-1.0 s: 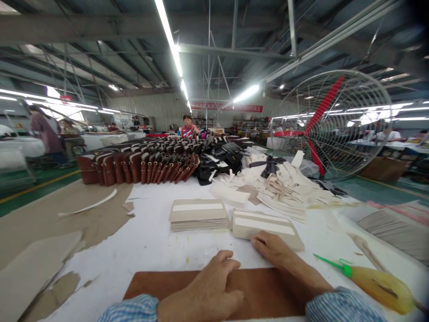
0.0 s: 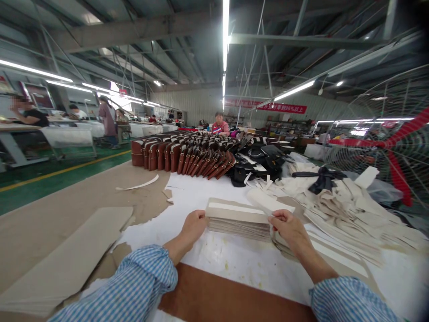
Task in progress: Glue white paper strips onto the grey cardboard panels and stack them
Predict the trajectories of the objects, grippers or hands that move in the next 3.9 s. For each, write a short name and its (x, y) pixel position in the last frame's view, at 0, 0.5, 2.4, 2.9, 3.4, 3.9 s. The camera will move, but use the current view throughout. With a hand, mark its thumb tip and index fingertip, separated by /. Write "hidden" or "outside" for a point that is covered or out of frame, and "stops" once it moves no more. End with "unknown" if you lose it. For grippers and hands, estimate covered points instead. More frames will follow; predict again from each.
grey cardboard panel: (238, 213) (232, 209) hidden hidden outside outside
yellow glue bottle with green nozzle: hidden hidden outside outside outside (245, 292)
left hand: (211, 212)/(207, 213) (204, 203)/(203, 206) unknown
right hand: (267, 216)/(273, 216) (262, 204)/(265, 209) outside outside unknown

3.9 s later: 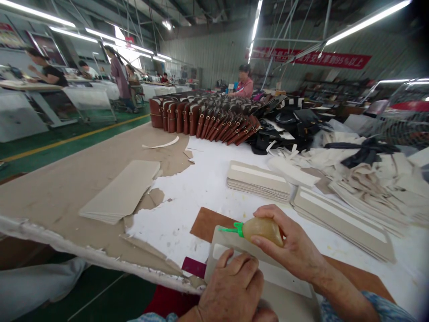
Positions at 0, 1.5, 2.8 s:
yellow glue bottle with green nozzle: (261, 232) (259, 223) (307, 233)
left hand: (278, 313)/(260, 276) (274, 313)/(261, 276) (271, 306)/(263, 279)
right hand: (255, 234)/(256, 220) (249, 224)/(250, 220) (297, 234)/(298, 230)

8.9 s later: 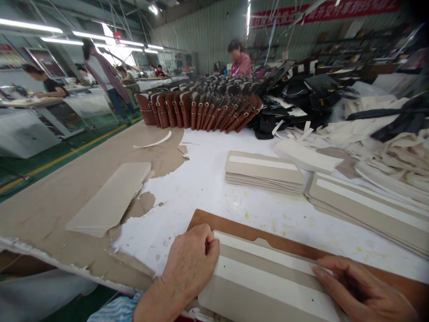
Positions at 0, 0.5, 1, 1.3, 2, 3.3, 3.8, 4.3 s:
grey cardboard panel: (269, 286) (269, 286) (269, 286) (269, 286) (269, 286) (269, 286) (257, 282) (318, 255)
white paper strip: (265, 253) (266, 252) (267, 248) (265, 247) (267, 249) (272, 258) (264, 254) (336, 229)
left hand: (208, 241)/(208, 250) (212, 240)/(221, 242) (214, 239)/(218, 238) (210, 241)/(214, 236) (213, 239)/(217, 234) (249, 272)/(246, 253) (208, 271)/(208, 240) unknown

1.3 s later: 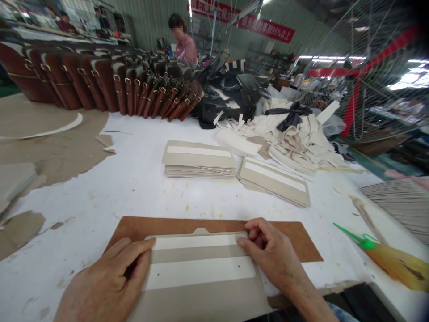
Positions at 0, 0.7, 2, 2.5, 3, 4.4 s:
grey cardboard panel: (199, 277) (199, 277) (199, 277) (193, 277) (238, 227) (282, 185)
white paper strip: (199, 241) (199, 242) (206, 241) (193, 240) (238, 201) (284, 176)
left hand: (143, 255)/(151, 245) (141, 254)/(151, 244) (186, 272)/(184, 253) (139, 294)/(136, 256) unknown
right hand: (242, 237)/(244, 234) (246, 239)/(248, 248) (249, 250)/(235, 249) (249, 265)/(242, 243) (295, 224)/(291, 203) (228, 148)/(229, 150)

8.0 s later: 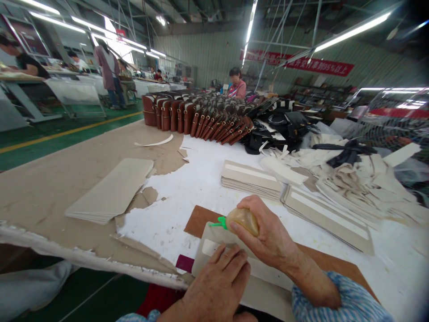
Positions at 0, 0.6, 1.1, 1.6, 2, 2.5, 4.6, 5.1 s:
yellow glue bottle with green nozzle: (241, 223) (240, 218) (252, 218) (282, 227) (319, 240) (357, 258) hidden hidden
white paper strip: hidden hidden hidden hidden hidden hidden (346, 203) (372, 200)
left hand: outside/(250, 267) outside/(251, 269) outside/(250, 268) (245, 318)/(251, 270) (243, 309)/(251, 268) (244, 305)/(251, 266) unknown
right hand: (233, 221)/(236, 213) (228, 216)/(230, 209) (240, 216)/(240, 209) (264, 223)/(267, 218) (298, 233)/(298, 226) (333, 247)/(334, 240) (356, 216)/(361, 213) (372, 204)/(378, 204)

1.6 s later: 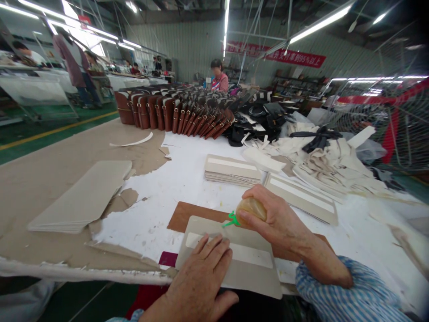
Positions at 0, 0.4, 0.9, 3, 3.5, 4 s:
yellow glue bottle with green nozzle: (251, 212) (283, 219) (317, 230) hidden hidden (428, 279)
white paper strip: hidden hidden hidden (319, 184) (337, 179) (225, 256)
left hand: (230, 300)/(234, 256) (228, 293)/(234, 254) (229, 289)/(233, 253) unknown
right hand: (241, 211)/(244, 206) (271, 216)/(272, 209) (301, 224)/(303, 218) (327, 195)/(331, 191) (337, 182)/(342, 182) (279, 279)/(272, 287)

